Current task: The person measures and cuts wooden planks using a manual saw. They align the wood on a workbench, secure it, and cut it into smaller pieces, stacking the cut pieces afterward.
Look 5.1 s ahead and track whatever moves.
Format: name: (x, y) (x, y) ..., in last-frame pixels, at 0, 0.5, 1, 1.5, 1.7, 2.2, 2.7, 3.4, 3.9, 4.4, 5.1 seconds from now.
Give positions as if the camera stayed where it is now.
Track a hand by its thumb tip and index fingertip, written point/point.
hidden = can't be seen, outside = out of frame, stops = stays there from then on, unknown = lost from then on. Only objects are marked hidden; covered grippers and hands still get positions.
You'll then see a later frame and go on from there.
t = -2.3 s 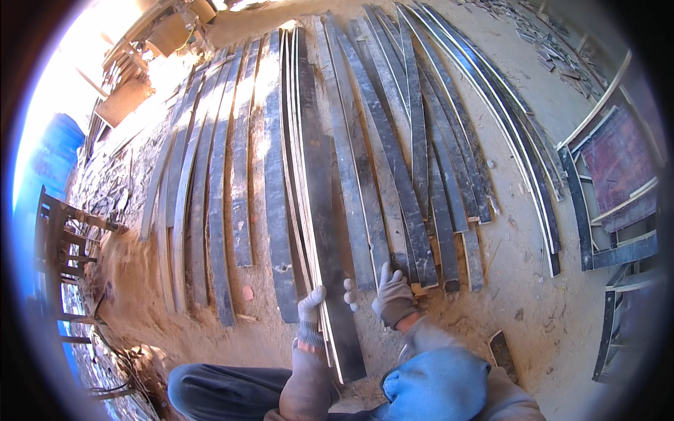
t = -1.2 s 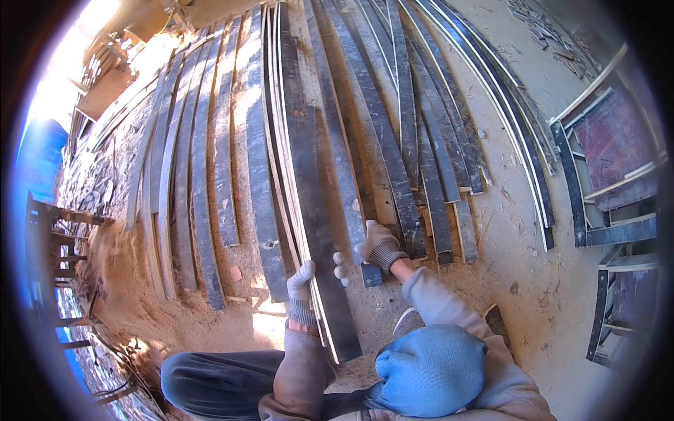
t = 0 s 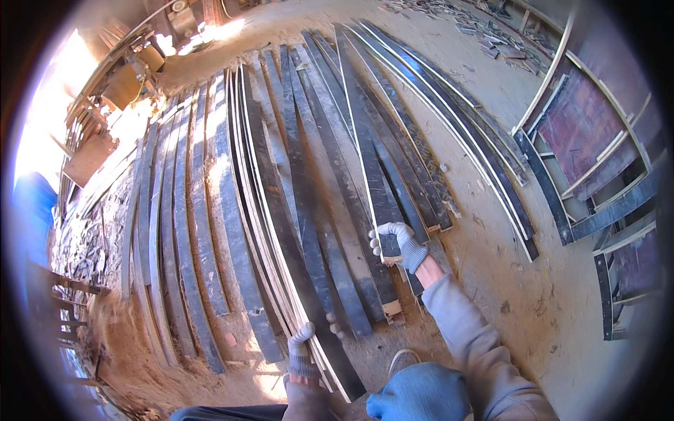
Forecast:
bundle of long black plywood strips: (274, 226) (280, 227) (285, 239) (278, 238) (276, 237) (287, 237) (296, 233) (273, 238) (44, 134) hidden hidden
long black plywood strip: (364, 142) (356, 174) (353, 201) (353, 201) (369, 195) (369, 195) (370, 188) (319, 132) (319, 132) hidden hidden
black pale-edged plywood strip: (381, 190) (381, 190) (381, 190) (374, 169) (382, 189) (356, 208) (349, 198) hidden hidden hidden hidden
left hand: (309, 327)/(322, 307) (312, 326)/(325, 310) (307, 326)/(323, 309) (300, 327)/(318, 305) (302, 327)/(318, 305) (322, 321)/(339, 310) (343, 314)/(350, 308) (361, 360)/(334, 348) unknown
right hand: (374, 235)/(374, 228) (370, 283)/(387, 275) (393, 273)/(407, 250) (390, 246)/(397, 236) (399, 239)/(402, 239) (387, 261)/(363, 259) (391, 266)/(369, 267) (267, 260)/(284, 283) unknown

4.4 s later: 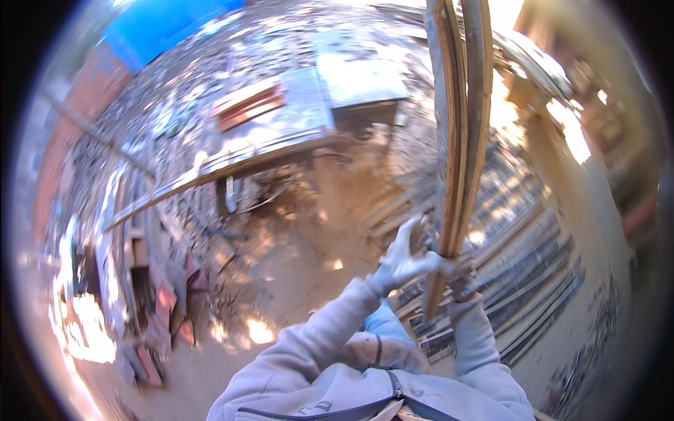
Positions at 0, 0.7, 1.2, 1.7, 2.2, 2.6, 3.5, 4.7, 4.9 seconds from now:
bundle of long black plywood strips: (458, 126) (265, 129) (277, 115) (259, 127) (254, 119) (260, 112) (253, 125) (243, 103) (269, 50)
left hand: (438, 264)/(420, 218) (275, 122)/(277, 124) (239, 125)/(246, 126) (275, 140)/(271, 116) (273, 136)/(270, 112) (267, 136)/(266, 113) (266, 137)/(264, 120) (300, 105)/(302, 105) (299, 74)/(293, 71)
right hand: (428, 251)/(433, 243) (349, 151)/(339, 120) (313, 95)/(311, 93) (295, 122)/(292, 106) (327, 99)/(327, 99) (324, 97)/(320, 100) (327, 104)/(335, 101) (350, 146)/(358, 131) (315, 118)/(316, 86)

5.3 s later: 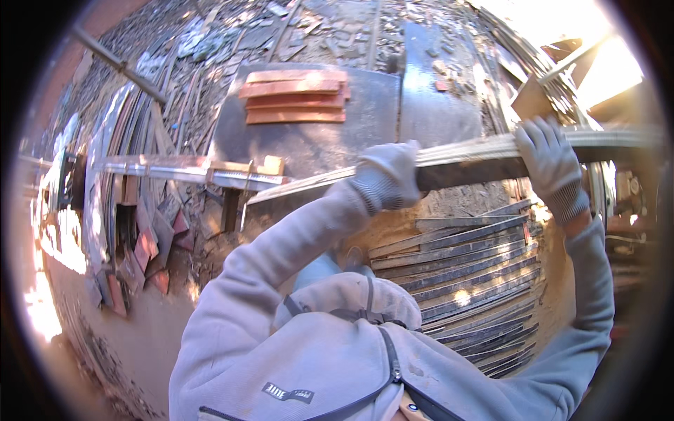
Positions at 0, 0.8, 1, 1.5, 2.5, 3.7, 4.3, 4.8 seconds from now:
bundle of long black plywood strips: (469, 161) (428, 194) (417, 196) (406, 204) (422, 190) (415, 186) (415, 185) (418, 195)
left hand: (413, 183)/(409, 165) (366, 185)/(361, 170) (343, 182)/(338, 170) (338, 189)/(337, 172) (337, 167)/(335, 162) (338, 164)/(336, 160) stops
right hand: (531, 147)/(519, 125) (490, 208)/(489, 195) (480, 203)/(480, 194) (465, 216)/(465, 207) (460, 208)/(459, 193) (459, 202)/(459, 188) (460, 201)/(459, 186) (458, 213)/(457, 199)

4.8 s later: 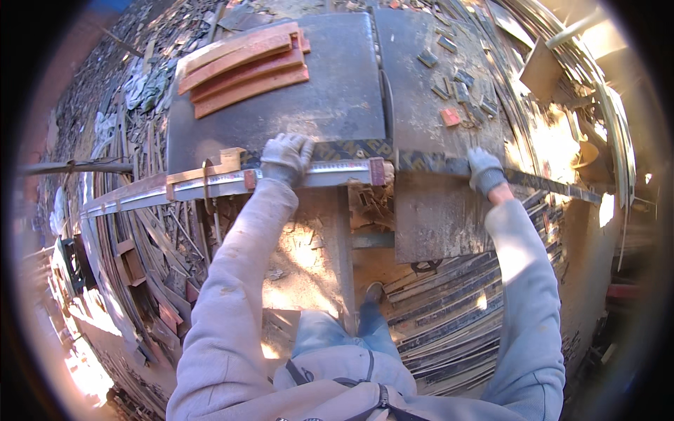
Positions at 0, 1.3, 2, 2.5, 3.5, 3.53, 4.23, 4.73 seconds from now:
bundle of long black plywood strips: (421, 161) (480, 190) (422, 225) (436, 225) stops
short plywood offcut: hidden hidden hidden (310, 273) (361, 237) (351, 238) (362, 202) (347, 185)
short plywood offcut: hidden hidden hidden hidden (418, 212) (422, 210) (429, 194) (422, 176)
left hand: (313, 144)/(307, 142) (239, 225)/(250, 236) (264, 283)/(257, 272) (280, 289)/(256, 253) (349, 215)/(376, 239) (340, 214)/(369, 239) (374, 218)/(384, 214) (365, 210)/(338, 195)
right hand: (475, 174)/(470, 156) (475, 188)/(469, 172) (381, 260)/(363, 225) (383, 261)/(376, 252) (407, 227)/(404, 243) (412, 229)/(406, 242) (447, 227)/(425, 208) (434, 221)/(439, 191)

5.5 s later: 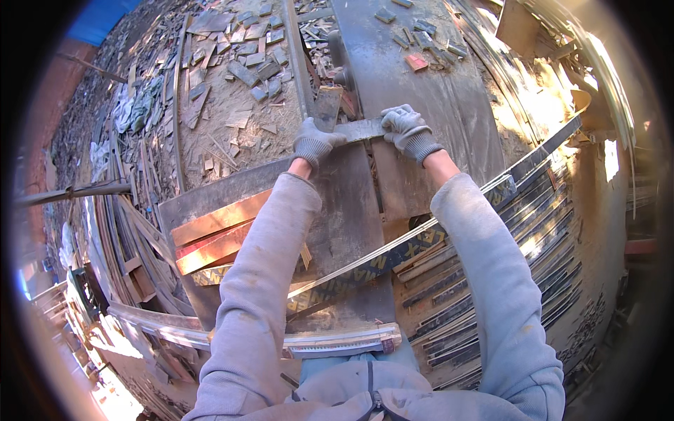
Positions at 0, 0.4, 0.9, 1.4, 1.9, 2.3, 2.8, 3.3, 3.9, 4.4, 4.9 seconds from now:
bundle of long black plywood strips: (421, 242) (421, 242) (421, 242) (421, 242) (421, 242) (421, 242) (421, 242) (407, 241) (426, 295) (421, 310) (418, 309)
short plywood offcut: (326, 111) (318, 96) (241, 14) (378, 149) (364, 127) (361, 111) hidden hidden hidden hidden hidden
short plywood offcut: (360, 131) (356, 115) outside hidden hidden hidden hidden hidden hidden hidden hidden
left hand: (341, 138)/(324, 125) (333, 121)/(322, 115) (275, 37)/(258, 31) (358, 162)/(354, 135) (350, 142)/(343, 120) (347, 126)/(338, 111) (259, 27)/(228, 17) (333, 297)/(316, 267) (348, 320)/(351, 300) (354, 334)/(345, 313) (348, 330)/(341, 312)
right hand: (386, 133)/(385, 123) (385, 110)/(382, 106) (422, 16)/(434, 8) (404, 156)/(401, 131) (388, 133)/(383, 110) (384, 109)/(383, 101) (429, 98)/(438, 76) (466, 203)/(456, 193) (499, 275)/(496, 261) (487, 291)/(483, 278) (482, 292)/(478, 280)

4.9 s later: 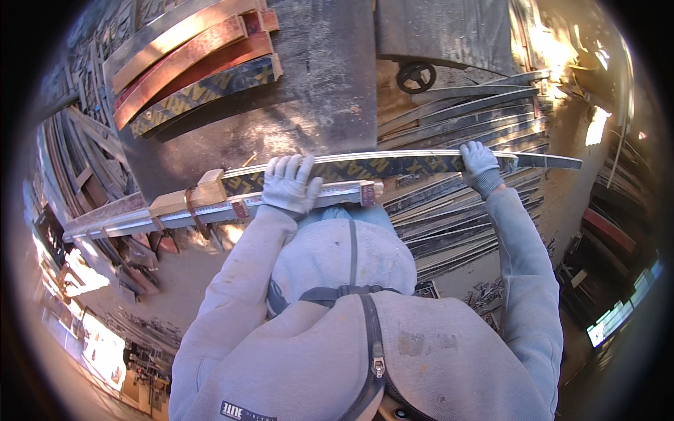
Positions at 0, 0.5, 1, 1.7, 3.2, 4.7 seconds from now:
bundle of long black plywood strips: (400, 164) (426, 151) (444, 139) (430, 127) (448, 243) (434, 237)
left hand: (317, 181)/(311, 156) (318, 156)/(318, 143) (316, 144)/(315, 131) (318, 134)/(315, 120) (255, 223)/(258, 218) (265, 236)/(266, 231)
right hand: (467, 165)/(464, 151) (477, 157)/(476, 137) (479, 129)/(480, 118) (483, 123)/(484, 104) (444, 249)/(456, 237) (441, 251)/(449, 241)

